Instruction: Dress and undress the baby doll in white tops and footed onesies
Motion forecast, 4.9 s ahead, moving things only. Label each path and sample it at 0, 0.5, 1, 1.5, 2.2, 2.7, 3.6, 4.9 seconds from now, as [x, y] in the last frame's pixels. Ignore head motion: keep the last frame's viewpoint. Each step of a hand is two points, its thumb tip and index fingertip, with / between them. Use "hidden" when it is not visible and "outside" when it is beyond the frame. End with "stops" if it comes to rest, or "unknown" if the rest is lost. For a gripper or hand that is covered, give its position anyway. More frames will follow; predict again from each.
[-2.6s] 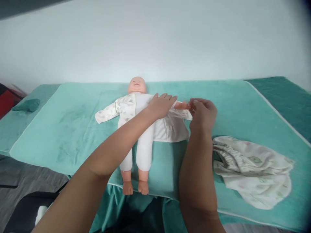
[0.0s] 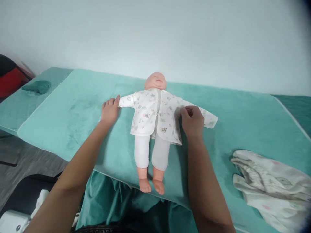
baby doll: [155, 120] [155, 120] [154, 119] [158, 107] [156, 113] stops
white printed baby top: [155, 114] [155, 115] [155, 113] [159, 100] [157, 109] stops
white printed baby pants: [275, 186] [275, 186] [275, 186] [275, 186] [275, 186] [250, 191] [149, 185] [157, 214]
left hand: [118, 107]/[119, 97] [118, 112]/[124, 102] [141, 110]/[142, 103] [144, 105]/[142, 99] [138, 123]/[138, 122] [147, 147]/[145, 151] [154, 178]/[155, 152] [165, 185]/[161, 172]
right hand: [182, 109]/[182, 109] [176, 109]/[175, 120] [173, 108]/[174, 116] [175, 107]/[171, 106] [210, 171]/[209, 161] [219, 171]/[217, 173] [165, 157]/[173, 158] [176, 161]/[168, 151]

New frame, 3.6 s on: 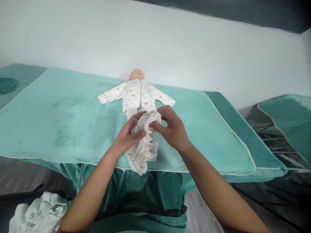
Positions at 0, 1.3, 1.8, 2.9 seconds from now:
white printed baby pants: [143, 141] [153, 143] [154, 140] [136, 142]
left hand: [146, 131]/[144, 123] [153, 130]/[150, 126] [151, 112]/[147, 113] [142, 119]/[142, 120]
right hand: [151, 122]/[155, 122] [157, 112]/[153, 109] [172, 107]/[165, 115] [143, 125]/[139, 128]

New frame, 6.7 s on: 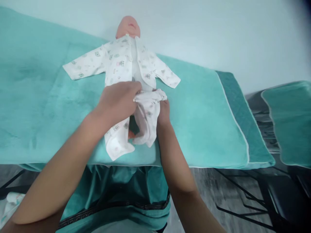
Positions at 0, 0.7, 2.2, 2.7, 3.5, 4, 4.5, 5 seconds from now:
white printed baby pants: [138, 122] [126, 114] [133, 109] [129, 125] [125, 139] [124, 133] [124, 134] [125, 136]
left hand: [130, 100]/[135, 97] [127, 86]/[124, 85] [132, 94]/[130, 93] [118, 118]/[121, 121] [105, 144]/[105, 139] [99, 124]/[102, 126] [105, 132]/[102, 125] [108, 135]/[104, 125]

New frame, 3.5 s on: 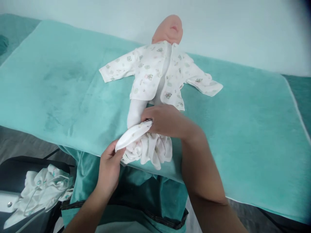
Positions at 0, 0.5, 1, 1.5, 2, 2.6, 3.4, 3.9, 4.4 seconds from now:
white printed baby pants: [146, 144] [146, 137] [146, 138] [146, 140] [139, 133] [139, 124] [142, 146] [149, 151] [150, 153]
left hand: [126, 144]/[126, 139] [123, 123]/[125, 126] [128, 132]/[125, 124] [129, 135]/[127, 125] [125, 114]/[122, 112] [130, 109]/[123, 101] [126, 147]/[128, 150] [140, 160]/[138, 158] [138, 156]/[139, 152]
right hand: [145, 125]/[149, 127] [140, 119]/[147, 119] [140, 119]/[149, 120] [140, 125]/[147, 124] [144, 132]/[148, 125] [142, 117]/[140, 114] [145, 129]/[143, 130] [146, 132]/[149, 133] [145, 134]/[150, 137]

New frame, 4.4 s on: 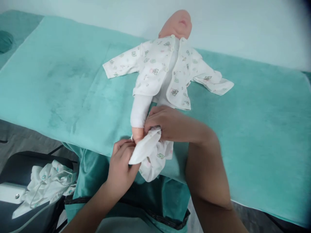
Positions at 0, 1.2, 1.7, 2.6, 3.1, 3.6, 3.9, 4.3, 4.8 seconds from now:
white printed baby top: [164, 69] [164, 69] [164, 69] [164, 69] [165, 54] [168, 69] [167, 66] stops
white printed baby pants: [153, 153] [141, 137] [144, 119] [159, 117] [159, 117] [159, 117] [160, 113] [156, 118] [156, 117]
left hand: [140, 156]/[142, 151] [123, 119]/[121, 118] [130, 92]/[130, 87] [129, 83]/[129, 67] [162, 80]/[160, 75] [113, 68]/[110, 69] [133, 82]/[131, 80] [140, 96]/[140, 87] [138, 87]/[135, 93]
right hand: [149, 133]/[153, 137] [147, 117]/[150, 115] [154, 102]/[152, 96] [182, 83]/[181, 74] [185, 75]/[188, 79] [221, 90]/[230, 83] [192, 86]/[194, 87] [171, 112]/[172, 109] [176, 99]/[185, 99]

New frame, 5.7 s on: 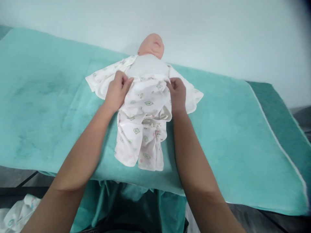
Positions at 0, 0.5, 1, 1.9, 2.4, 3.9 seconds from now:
white printed baby pants: [144, 120] [145, 120] [144, 115] [154, 117] [144, 114] [145, 116]
left hand: [135, 77]/[126, 83] [123, 102]/[124, 99] [126, 92]/[125, 91] [125, 78]/[121, 84] [126, 85]/[127, 77] [135, 91]/[131, 86]
right hand: [167, 77]/[169, 83] [164, 96]/[166, 96] [166, 88]/[168, 92] [164, 86]/[164, 86] [157, 93]/[155, 91] [158, 85]/[156, 83]

